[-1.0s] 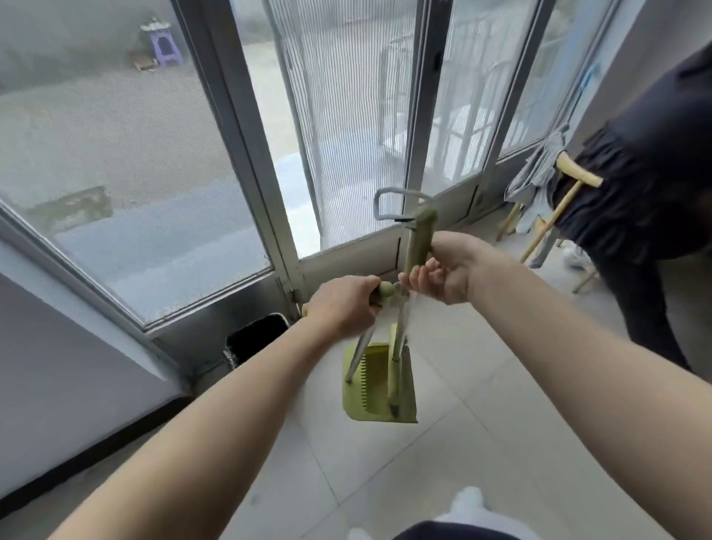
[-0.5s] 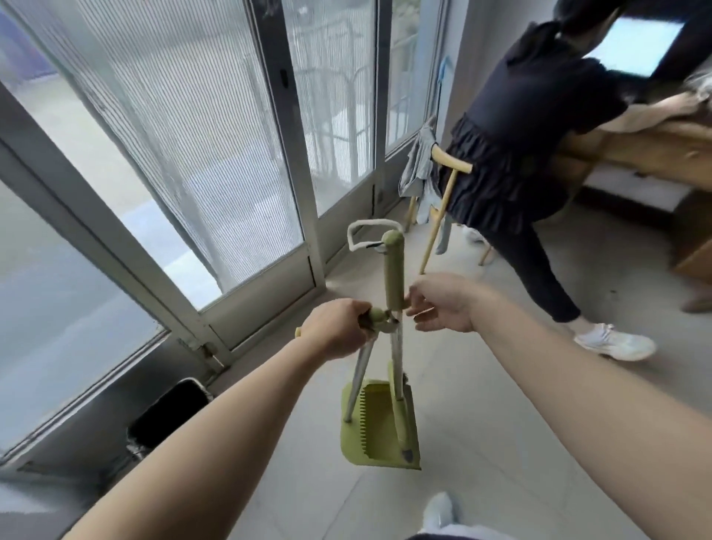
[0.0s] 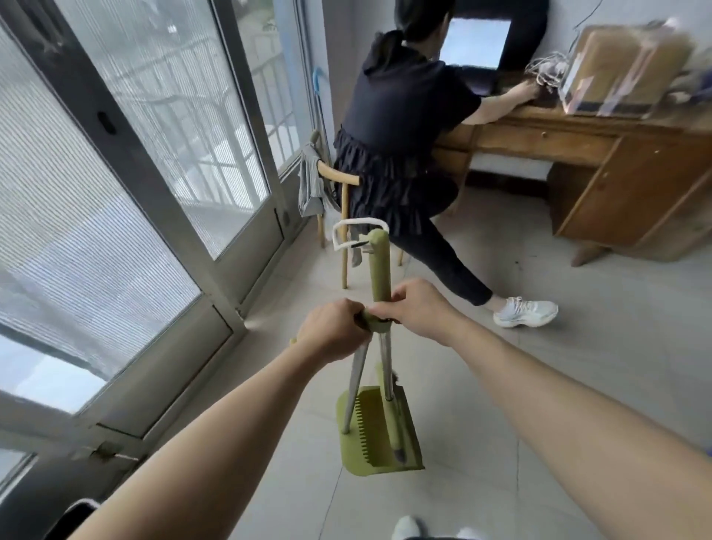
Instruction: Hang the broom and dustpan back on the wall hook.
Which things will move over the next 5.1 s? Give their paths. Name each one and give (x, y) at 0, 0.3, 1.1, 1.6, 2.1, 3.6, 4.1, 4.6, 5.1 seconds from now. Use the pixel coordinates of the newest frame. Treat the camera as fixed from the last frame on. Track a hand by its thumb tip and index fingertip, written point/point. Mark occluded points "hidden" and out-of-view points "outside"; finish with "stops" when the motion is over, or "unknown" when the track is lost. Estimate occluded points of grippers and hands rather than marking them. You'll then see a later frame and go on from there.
green broom and dustpan set: (375, 359) (449, 313) (611, 255) outside outside outside outside outside outside
left hand: (366, 330)/(368, 330) (442, 287)/(445, 289) (641, 228)/(624, 229) outside outside outside outside outside outside
right hand: (366, 305)/(391, 318) (449, 257)/(468, 272) (668, 223)/(666, 230) outside outside outside outside outside outside

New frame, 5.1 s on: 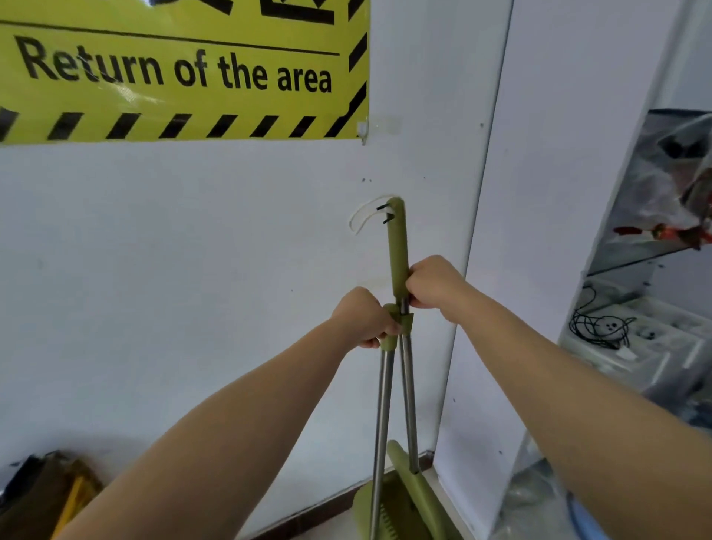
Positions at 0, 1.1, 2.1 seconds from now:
green broom and dustpan set: (397, 381) (406, 270) (393, 279)
left hand: (397, 331)/(386, 329) (395, 247)/(386, 248) (382, 265)/(375, 266)
right hand: (415, 287)/(401, 289) (379, 138)/(378, 140) (380, 172)/(371, 170)

